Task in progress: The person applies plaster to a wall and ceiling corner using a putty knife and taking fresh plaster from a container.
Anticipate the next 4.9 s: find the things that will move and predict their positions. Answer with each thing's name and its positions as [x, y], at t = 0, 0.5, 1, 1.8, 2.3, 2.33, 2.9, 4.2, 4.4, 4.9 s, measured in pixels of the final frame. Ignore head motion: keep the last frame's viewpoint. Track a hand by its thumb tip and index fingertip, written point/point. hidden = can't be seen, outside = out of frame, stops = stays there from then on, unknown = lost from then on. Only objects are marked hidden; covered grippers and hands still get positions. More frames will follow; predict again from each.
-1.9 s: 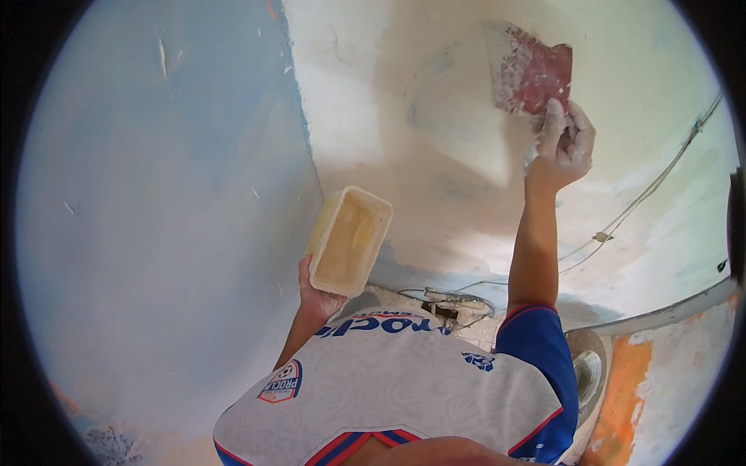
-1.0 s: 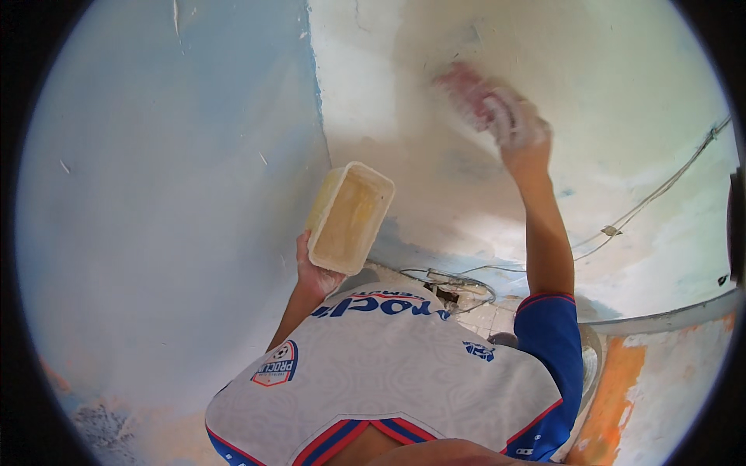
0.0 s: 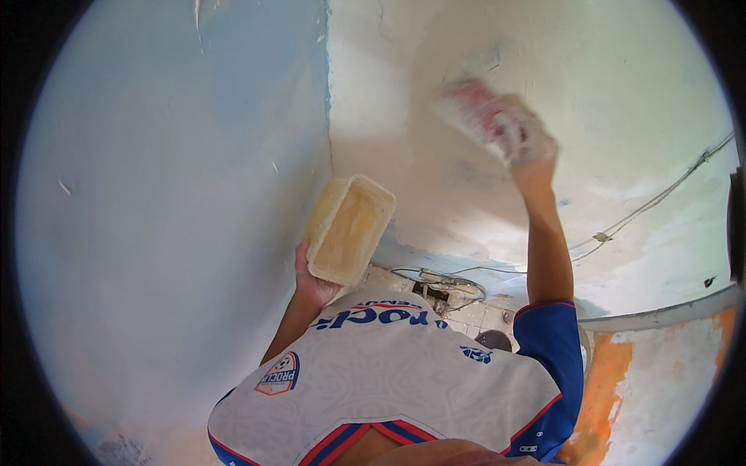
red putty scraper: [472, 107] [542, 78] [467, 117] [469, 110] [458, 262] [460, 272] [483, 294] [484, 289] [501, 273] [554, 169]
yellow plastic plaster tub: [350, 230] [349, 236] [343, 248] [344, 245] [394, 250] [402, 253] [471, 255] [446, 257] [429, 274] [406, 276]
left hand: [306, 238]/[335, 227] [304, 242]/[336, 236] [301, 251]/[331, 246] [300, 252]/[330, 244] [348, 263]/[375, 252] [355, 265]/[382, 255] [433, 265]/[450, 256] [407, 269]/[433, 259] [392, 281]/[413, 270] [368, 289]/[390, 275]
right hand: [504, 122]/[506, 108] [560, 112]/[562, 104] [497, 129]/[502, 123] [504, 122]/[504, 117] [487, 267]/[492, 261] [489, 276]/[494, 269] [501, 301]/[500, 296] [506, 303]/[513, 296] [524, 283]/[531, 275] [582, 182]/[583, 175]

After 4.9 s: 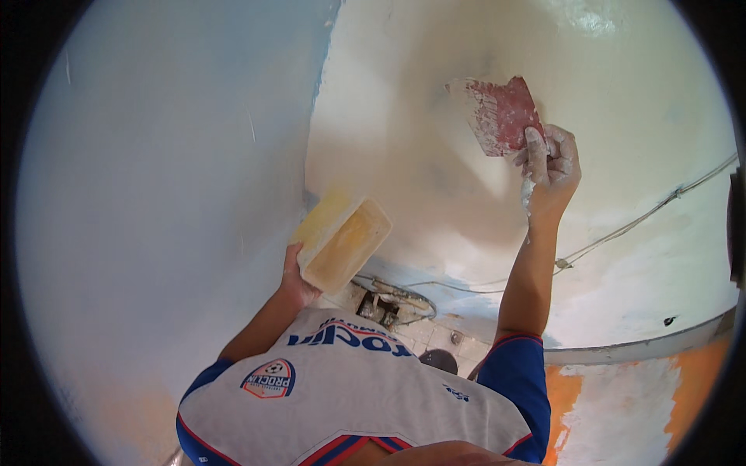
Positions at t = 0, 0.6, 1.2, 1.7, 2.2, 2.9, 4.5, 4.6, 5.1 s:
red putty scraper: [501, 114] [506, 76] [535, 83] [548, 76] [612, 72] [579, 53] [493, 85] [475, 96] [549, 59]
yellow plastic plaster tub: [342, 241] [339, 250] [340, 252] [344, 251] [341, 247] [335, 239] [329, 243] stops
right hand: [531, 130]/[535, 128] [544, 84]/[545, 83] [568, 98]/[564, 97] [581, 90]/[580, 88] [636, 94]/[630, 91] [609, 69]/[607, 70] [541, 93]/[545, 89] [524, 96]/[529, 93] [583, 76]/[586, 77]

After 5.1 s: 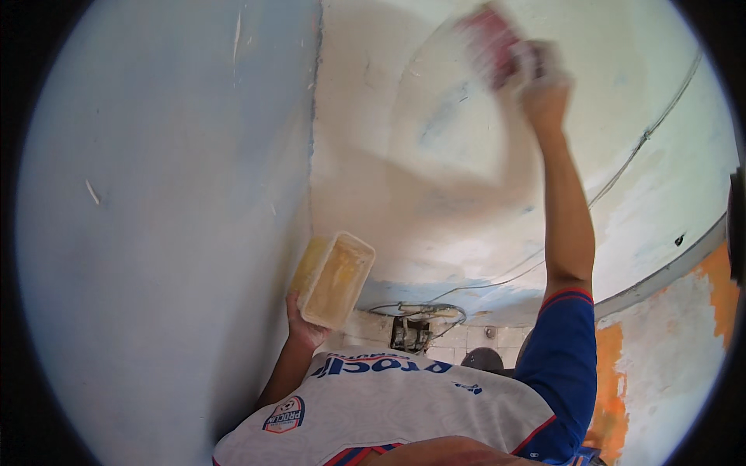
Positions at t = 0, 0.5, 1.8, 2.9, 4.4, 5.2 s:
red putty scraper: [490, 44] [536, 30] [445, 64] [507, 13] [630, 22] [419, 109]
yellow plastic plaster tub: [333, 280] [331, 280] [331, 281] [332, 281] [351, 285] [326, 345]
left hand: [295, 288]/[325, 278] [293, 288]/[321, 278] [296, 291]/[323, 280] [294, 290]/[322, 280] [316, 297]/[342, 286] [290, 358]/[317, 344]
right hand: [525, 49]/[528, 49] [547, 45]/[549, 44] [479, 75]/[484, 68] [523, 26]/[527, 20] [638, 30]/[639, 28] [454, 98]/[456, 70]

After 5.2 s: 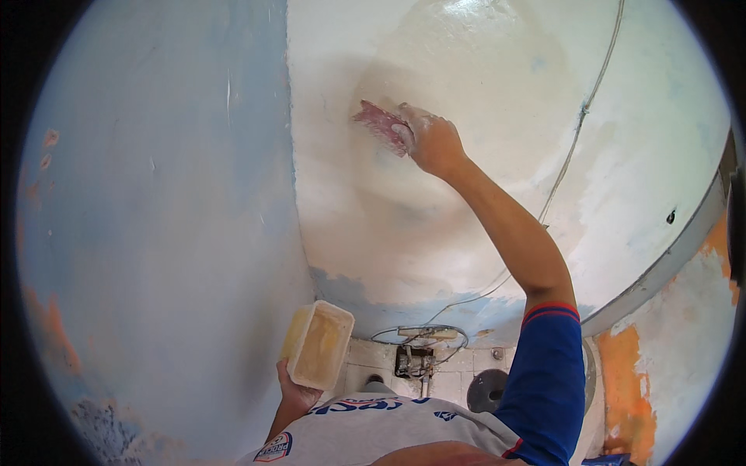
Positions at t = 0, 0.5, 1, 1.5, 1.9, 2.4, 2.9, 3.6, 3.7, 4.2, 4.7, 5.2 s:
red putty scraper: [384, 126] [459, 71] [536, 153] [454, 336] [454, 341] [448, 344] [447, 350] [458, 327] [461, 324] [443, 307] [443, 306] [463, 295]
yellow plastic plaster tub: [318, 345] [338, 340] [382, 337] [409, 340] [420, 336] [423, 337] [423, 343] [429, 329] [430, 328] [431, 311] [438, 300] [444, 303]
left hand: [284, 356]/[310, 344] [306, 353]/[331, 341] [350, 351]/[373, 336] [378, 345]/[399, 340] [388, 338]/[408, 335] [390, 336]/[409, 336] [389, 343]/[409, 342] [396, 335]/[416, 328] [398, 334]/[418, 326] [395, 320]/[422, 308] [407, 311]/[431, 295] [416, 323]/[438, 306]
right hand: [410, 113]/[410, 91] [496, 73]/[495, 65] [556, 171]/[551, 167] [469, 341]/[470, 333] [466, 350]/[468, 340] [458, 353]/[457, 344] [461, 360]/[459, 350] [467, 336]/[468, 326] [467, 332]/[467, 322] [449, 320]/[446, 316] [453, 312]/[449, 309] [470, 309]/[469, 309]

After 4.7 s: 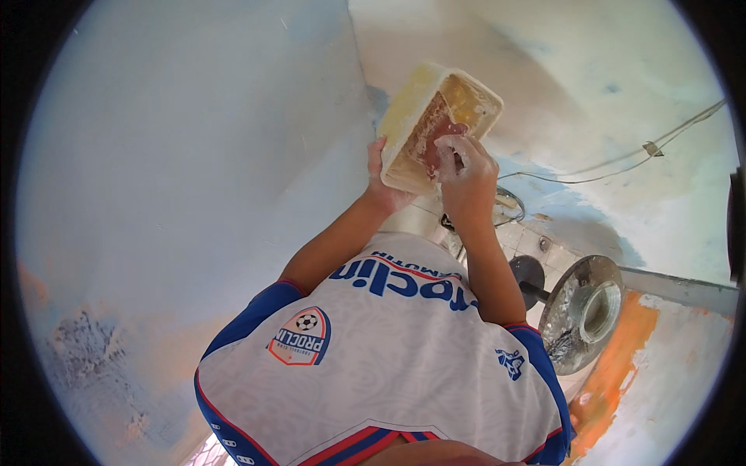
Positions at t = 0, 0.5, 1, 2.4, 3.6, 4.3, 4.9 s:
red putty scraper: [434, 135] [471, 130] [484, 153] [411, 124] [431, 122] [480, 155] [520, 192]
yellow plastic plaster tub: [438, 127] [452, 135] [474, 148] [418, 98] [401, 108] [439, 115] [469, 158]
left hand: [384, 130]/[434, 118] [400, 150]/[443, 136] [427, 168]/[466, 144] [364, 109]/[415, 103] [356, 116]/[395, 112] [393, 131]/[434, 126] [431, 169]/[457, 160]
right hand: [447, 151]/[442, 144] [478, 156]/[475, 155] [490, 178]/[488, 177] [424, 134]/[420, 132] [447, 145]/[445, 137] [505, 186]/[504, 155] [540, 204]/[538, 195]

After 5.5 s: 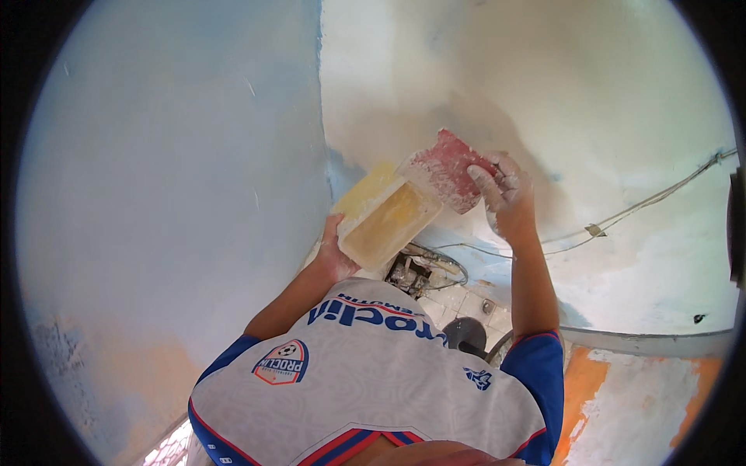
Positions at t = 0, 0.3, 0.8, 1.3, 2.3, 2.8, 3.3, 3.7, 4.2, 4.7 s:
red putty scraper: [446, 171] [435, 79] outside [383, 25] outside outside [396, 14] outside [380, 16] outside
yellow plastic plaster tub: [385, 217] [362, 203] [326, 196] [322, 188] [318, 185] [317, 189] [317, 191] [320, 191] [313, 196] [309, 195]
left hand: [339, 211]/[373, 212] [315, 191]/[346, 199] [287, 186]/[318, 192] [283, 178]/[314, 182] [278, 181]/[310, 184] [278, 185]/[311, 187] [280, 185]/[312, 188] [282, 186]/[314, 188] [275, 191]/[308, 191] [275, 189]/[308, 192]
right hand: [473, 169]/[474, 161] [446, 70]/[452, 65] outside [407, 9]/outside outside outside [424, 8]/outside outside [398, 5]/outside outside

